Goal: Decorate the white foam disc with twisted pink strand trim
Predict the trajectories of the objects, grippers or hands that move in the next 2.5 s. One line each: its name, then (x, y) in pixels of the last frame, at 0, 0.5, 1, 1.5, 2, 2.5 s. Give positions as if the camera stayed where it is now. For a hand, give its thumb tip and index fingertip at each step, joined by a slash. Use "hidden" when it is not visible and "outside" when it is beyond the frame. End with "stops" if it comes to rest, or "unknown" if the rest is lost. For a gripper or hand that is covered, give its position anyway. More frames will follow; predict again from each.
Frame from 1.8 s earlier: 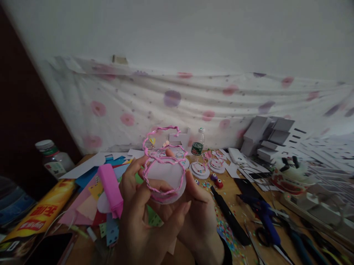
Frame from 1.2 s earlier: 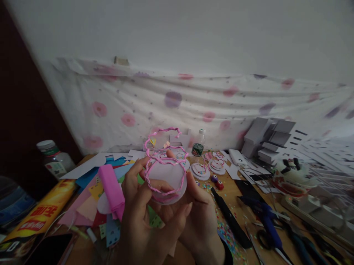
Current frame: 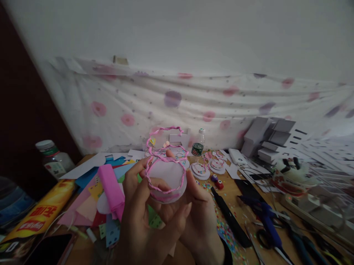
right hand: (182, 167)/(168, 149) (184, 165)/(166, 149) (184, 164)/(165, 150) (187, 165)/(168, 158) (188, 165)/(170, 160) (187, 165)/(171, 160)

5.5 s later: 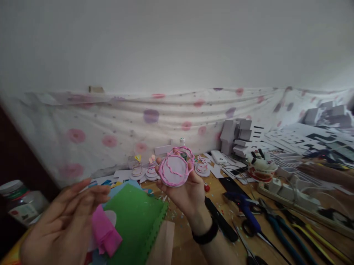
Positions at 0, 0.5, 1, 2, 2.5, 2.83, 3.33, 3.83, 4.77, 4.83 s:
white foam disc with twisted pink strand: (174, 170) (166, 176) (163, 170) (161, 175) (162, 175) (161, 175) (165, 172) (165, 169) (171, 162) (169, 164)
right hand: (188, 161)/(171, 156) (184, 166)/(163, 158) (174, 178)/(175, 166) (161, 197)/(180, 179) (160, 195)/(180, 179) (160, 195)/(185, 182) (164, 190)/(187, 179) (164, 188)/(185, 165) (172, 168)/(182, 159) (170, 171)/(180, 159)

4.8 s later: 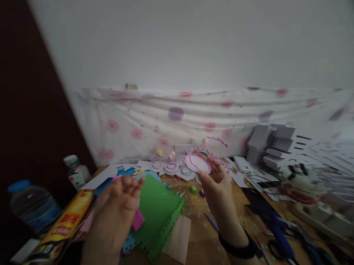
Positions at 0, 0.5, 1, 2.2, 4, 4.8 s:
white foam disc with twisted pink strand: (197, 163) (195, 218) outside stops
left hand: (122, 181)/(127, 183) (147, 198)/(151, 198) (185, 236)/(182, 236) unknown
right hand: (197, 170)/(206, 161) (193, 225)/(200, 217) outside unknown

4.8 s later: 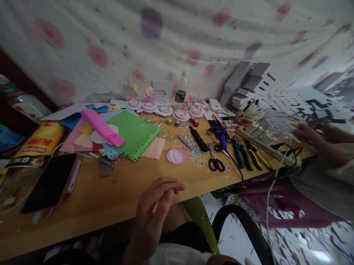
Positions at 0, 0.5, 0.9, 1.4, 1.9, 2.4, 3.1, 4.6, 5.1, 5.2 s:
left hand: (169, 189)/(185, 192) (168, 209)/(179, 219) (169, 210)/(177, 221) (167, 211)/(179, 213) (168, 209)/(172, 224) (171, 207)/(180, 215) (173, 203)/(186, 194) (174, 206)/(188, 189) (173, 202)/(185, 183) (174, 202)/(185, 182)

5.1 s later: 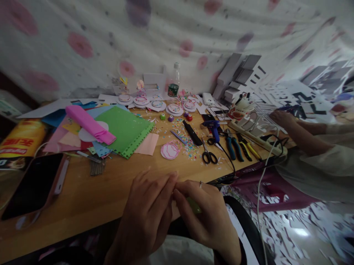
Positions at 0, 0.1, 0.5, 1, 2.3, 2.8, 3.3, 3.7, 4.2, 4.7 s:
blue-purple tweezers: (178, 138) (178, 138) (178, 138) (178, 138) (187, 126) (170, 180) (171, 186) (171, 184) (169, 176) (173, 185)
left hand: (166, 197)/(178, 177) (166, 197)/(177, 176) (172, 193)/(181, 178) (167, 189)/(178, 173) unknown
right hand: (177, 196)/(171, 199) (177, 196)/(171, 198) (180, 191)/(181, 207) (187, 185)/(184, 198) (190, 128)/(190, 132) (166, 178)/(164, 176) (167, 186)/(165, 187) (168, 179)/(167, 184) (169, 177)/(168, 181) (164, 183)/(168, 183)

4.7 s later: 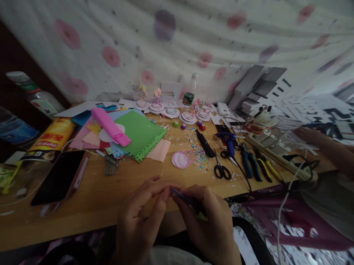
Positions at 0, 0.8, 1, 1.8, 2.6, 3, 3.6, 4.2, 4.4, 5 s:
blue-purple tweezers: (185, 198) (183, 197) (197, 199) (224, 196) (217, 194) (216, 198) (211, 213) (207, 209) (203, 210) (200, 209)
left hand: (166, 190)/(174, 187) (160, 185)/(171, 185) (139, 173)/(146, 177) (208, 174)/(207, 186) (204, 184)/(202, 175) (196, 185)/(202, 175) (197, 194)/(212, 187) (196, 191)/(203, 189) (193, 191)/(204, 195) (188, 190)/(201, 194)
right hand: (178, 196)/(181, 197) (185, 195)/(184, 201) (190, 194)/(192, 201) (209, 193)/(208, 189) (212, 201)/(205, 190) (213, 206)/(208, 190) (212, 207)/(195, 207) (208, 205)/(193, 207) (202, 206)/(189, 208) (198, 207)/(187, 204)

